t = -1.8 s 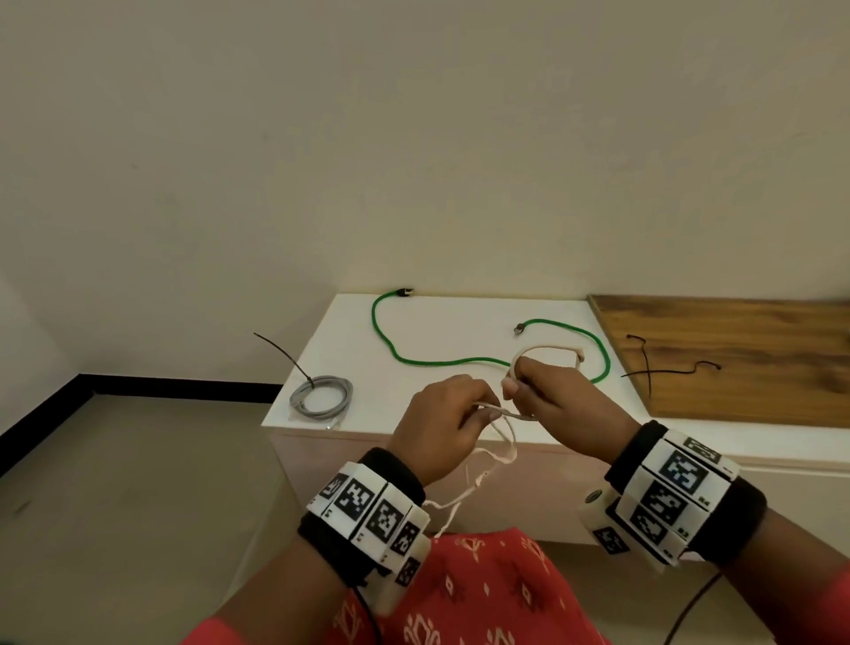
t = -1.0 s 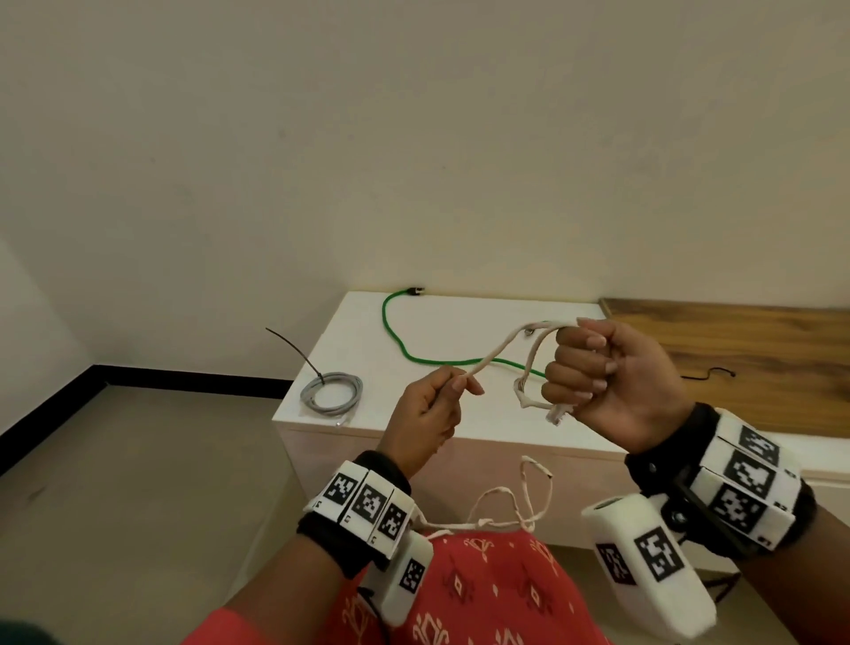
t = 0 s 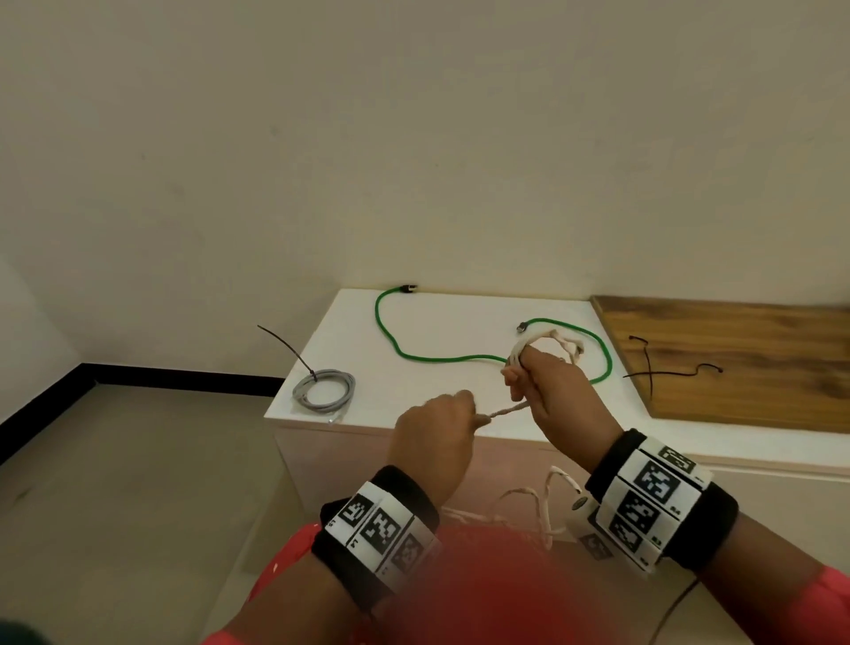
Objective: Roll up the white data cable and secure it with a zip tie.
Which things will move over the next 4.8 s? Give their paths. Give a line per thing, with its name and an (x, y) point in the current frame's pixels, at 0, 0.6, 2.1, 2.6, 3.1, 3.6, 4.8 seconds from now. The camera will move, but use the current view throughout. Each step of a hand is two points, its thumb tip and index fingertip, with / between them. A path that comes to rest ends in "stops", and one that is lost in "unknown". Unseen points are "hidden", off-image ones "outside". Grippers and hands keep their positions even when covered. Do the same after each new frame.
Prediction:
white data cable: (531, 359) (507, 393) (511, 387) (524, 377) (505, 396) (540, 350) (503, 391)
left hand: (486, 416)/(465, 417) (509, 401)/(499, 349) (520, 420)/(469, 421) (456, 385)/(455, 407) (438, 350)/(431, 378) (491, 444)/(476, 413) (468, 415)/(461, 414)
right hand: (510, 367)/(509, 386) (494, 350)/(499, 392) (489, 393)/(510, 426) (532, 337)/(571, 378) (524, 349)/(563, 385) (588, 282)/(584, 287) (479, 415)/(512, 423)

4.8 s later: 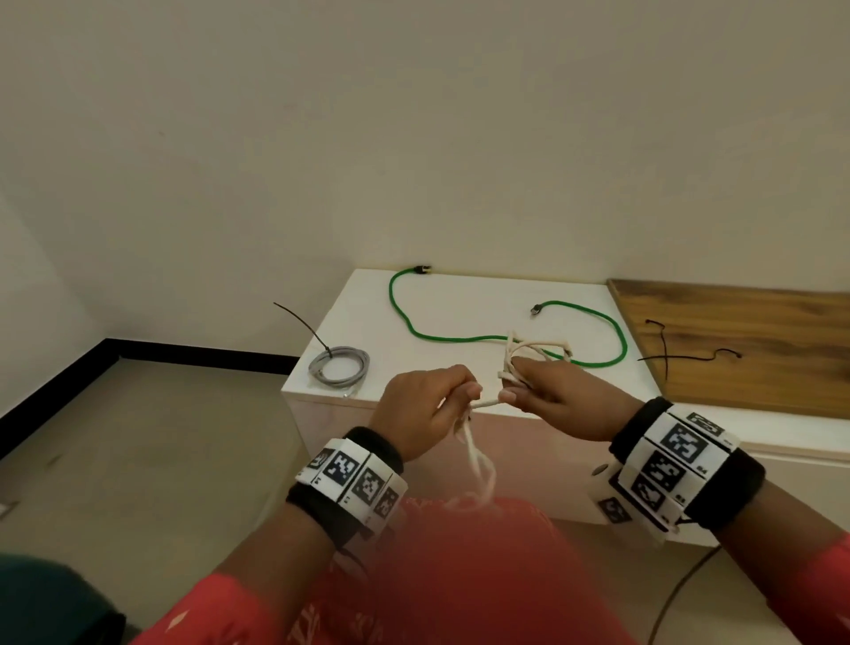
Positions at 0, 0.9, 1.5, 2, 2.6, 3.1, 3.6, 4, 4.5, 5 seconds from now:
white data cable: (518, 366) (499, 358) (497, 406) (486, 366) (521, 329) (543, 336) (522, 357) (524, 364) (487, 381) (483, 325)
left hand: (483, 387)/(476, 389) (298, 396)/(301, 422) (467, 370)/(481, 395) (448, 391)/(445, 402) (467, 374)/(445, 388) (523, 446)/(508, 431) (483, 418)/(452, 410) (468, 393)/(457, 407) (406, 373)/(409, 388) (397, 367)/(398, 391)
right hand: (493, 389)/(526, 397) (527, 349)/(568, 375) (501, 343)/(530, 382) (514, 345)/(553, 381) (563, 281)/(547, 298) (572, 292)/(529, 327) (475, 397)/(508, 390) (495, 380)/(551, 386) (493, 374)/(546, 400) (524, 276)/(527, 305)

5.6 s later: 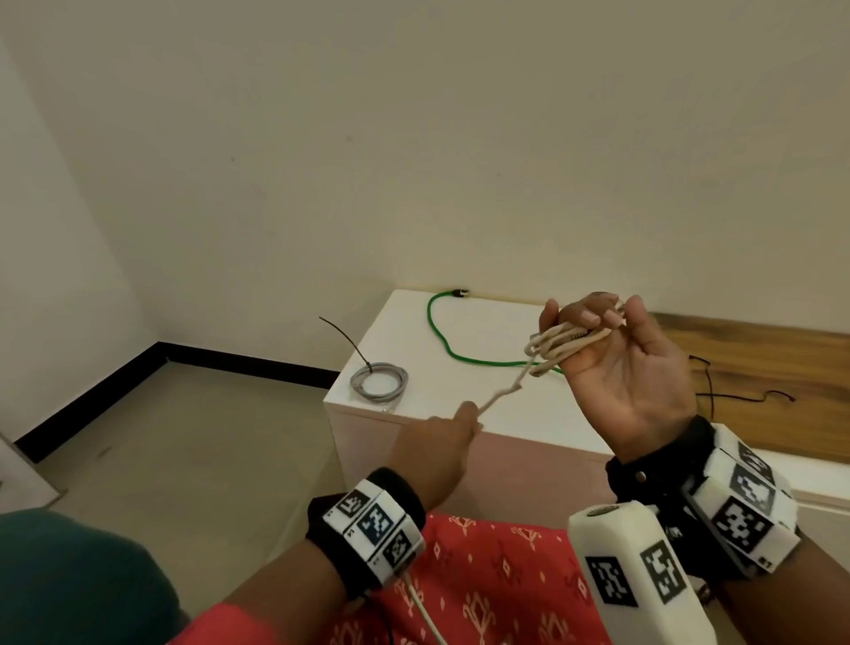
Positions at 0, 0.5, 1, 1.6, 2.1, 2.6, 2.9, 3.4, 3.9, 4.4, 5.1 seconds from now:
white data cable: (558, 346) (562, 354) (495, 415) (568, 369) (561, 350) (535, 355) (514, 387) (500, 430) (509, 437) (509, 432) (541, 426)
left hand: (478, 417)/(471, 412) (508, 465)/(503, 452) (502, 419)/(473, 410) (457, 423)/(459, 448) (490, 428)/(496, 418) (508, 469)/(519, 457) (466, 446)/(479, 439) (504, 441)/(506, 384) (487, 364)/(487, 396) (489, 369)/(521, 379) (521, 378)/(547, 382)
right hand: (608, 295)/(595, 304) (519, 351)/(514, 374) (480, 429)/(515, 452) (573, 304)/(574, 340) (609, 296)/(597, 315) (516, 350)/(515, 373) (473, 408)/(494, 433) (482, 476)/(509, 467) (491, 367)/(493, 412) (506, 368)/(514, 385) (531, 362)/(542, 389)

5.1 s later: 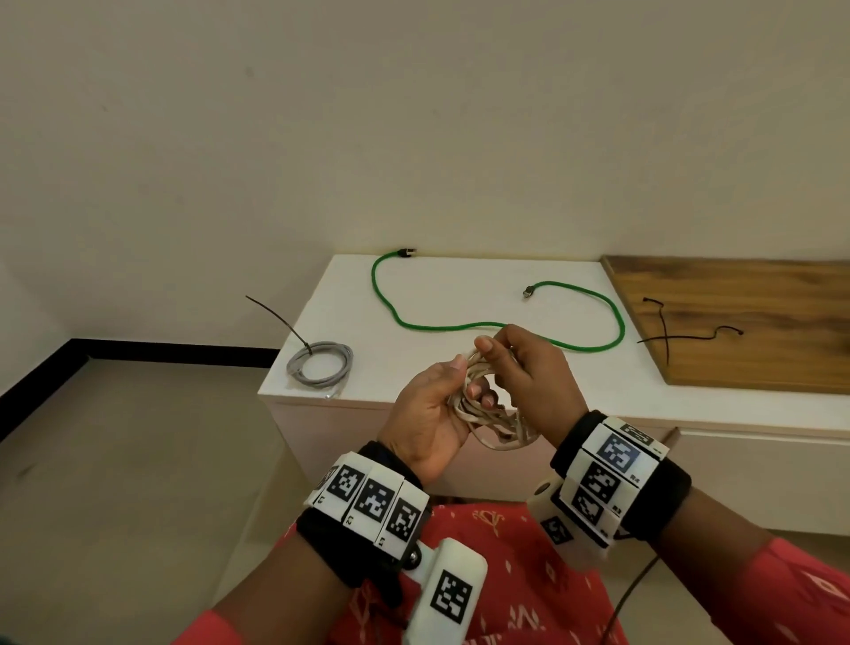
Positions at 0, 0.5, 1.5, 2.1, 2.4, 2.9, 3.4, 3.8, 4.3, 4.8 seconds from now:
white data cable: (491, 406) (475, 385) (458, 383) (456, 383) (440, 383) (450, 386) (450, 386) (437, 386) (458, 390) (483, 403)
black zip tie: (664, 327) (664, 327) (676, 332) (558, 360) (504, 398) (476, 397) (487, 425) (463, 380) (476, 404) (509, 414)
black zip tie: (693, 336) (668, 332) (605, 312) (602, 326) stops
left hand: (465, 355)/(495, 355) (446, 351)/(459, 361) (431, 350)/(443, 363) (427, 348)/(438, 357) (412, 349)/(424, 356) (426, 352)/(430, 355) (428, 351)/(447, 354) (420, 355)/(433, 350) (446, 358)/(460, 349) (471, 372)/(488, 366)
right hand: (475, 334)/(490, 363) (670, 338)/(666, 347) (701, 332)/(675, 340) (551, 357)/(537, 354) (500, 389)/(481, 400) (486, 398)/(467, 404) (477, 399)/(470, 391) (463, 384)/(450, 379) (477, 368)/(472, 371) (482, 356)/(481, 361)

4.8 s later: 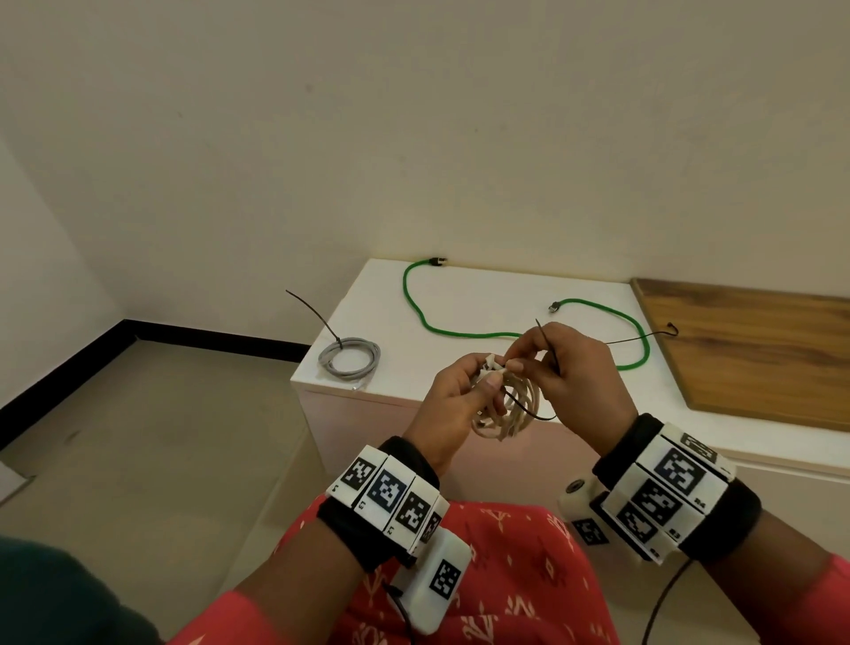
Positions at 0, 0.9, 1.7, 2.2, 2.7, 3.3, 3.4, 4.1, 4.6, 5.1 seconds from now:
white data cable: (506, 403) (496, 393) (491, 390) (487, 390) (490, 390) (488, 392) (487, 393) (489, 394) (490, 401) (483, 387)
black zip tie: (531, 412) (505, 393) (510, 403) (501, 401) stops
left hand: (496, 373)/(513, 368) (470, 350)/(493, 364) (477, 344)/(501, 353) (470, 346)/(493, 354) (477, 351)/(499, 354) (472, 348)/(495, 356) (472, 347)/(497, 356) (472, 347)/(495, 355) (479, 354)/(497, 365) (492, 368)/(494, 366)
right hand: (509, 358)/(507, 362) (535, 316)/(518, 342) (498, 356)/(506, 362) (497, 366)/(518, 341) (498, 362)/(521, 338) (497, 365)/(518, 343) (497, 367)/(518, 345) (499, 367)/(524, 344) (502, 360)/(518, 338) (500, 355)/(493, 358)

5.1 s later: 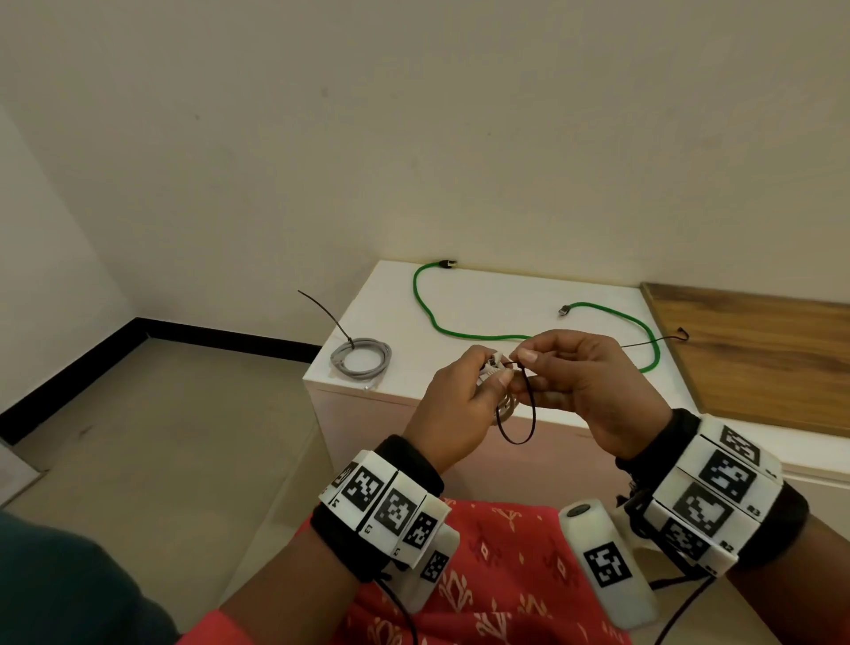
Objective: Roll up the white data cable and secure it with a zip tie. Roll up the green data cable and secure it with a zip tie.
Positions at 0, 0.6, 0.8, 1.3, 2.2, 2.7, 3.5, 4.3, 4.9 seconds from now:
white data cable: (499, 386) (536, 398) (549, 421) (524, 423) (512, 446) (484, 440) (442, 372) (446, 372) (460, 373)
black zip tie: (521, 406) (559, 398) (574, 389) (534, 357) (508, 330) (477, 327) (410, 323) stops
green data cable: (519, 336) (519, 336) (519, 336) (519, 336) (519, 336) (519, 336) (519, 336) (519, 336) (519, 269)
left hand: (509, 367)/(510, 365) (545, 390)/(542, 379) (563, 420)/(556, 410) (524, 381)/(535, 391) (497, 377)/(518, 375) (471, 366)/(474, 366) (407, 344)/(424, 354) (423, 349)/(420, 332) (464, 343)/(461, 322)
right hand: (517, 354)/(511, 357) (542, 323)/(544, 336) (574, 306)/(578, 317) (524, 332)/(506, 340) (491, 330)/(512, 350) (463, 338)/(467, 356) (461, 366)/(456, 360) (497, 351)/(497, 354) (590, 321)/(585, 320)

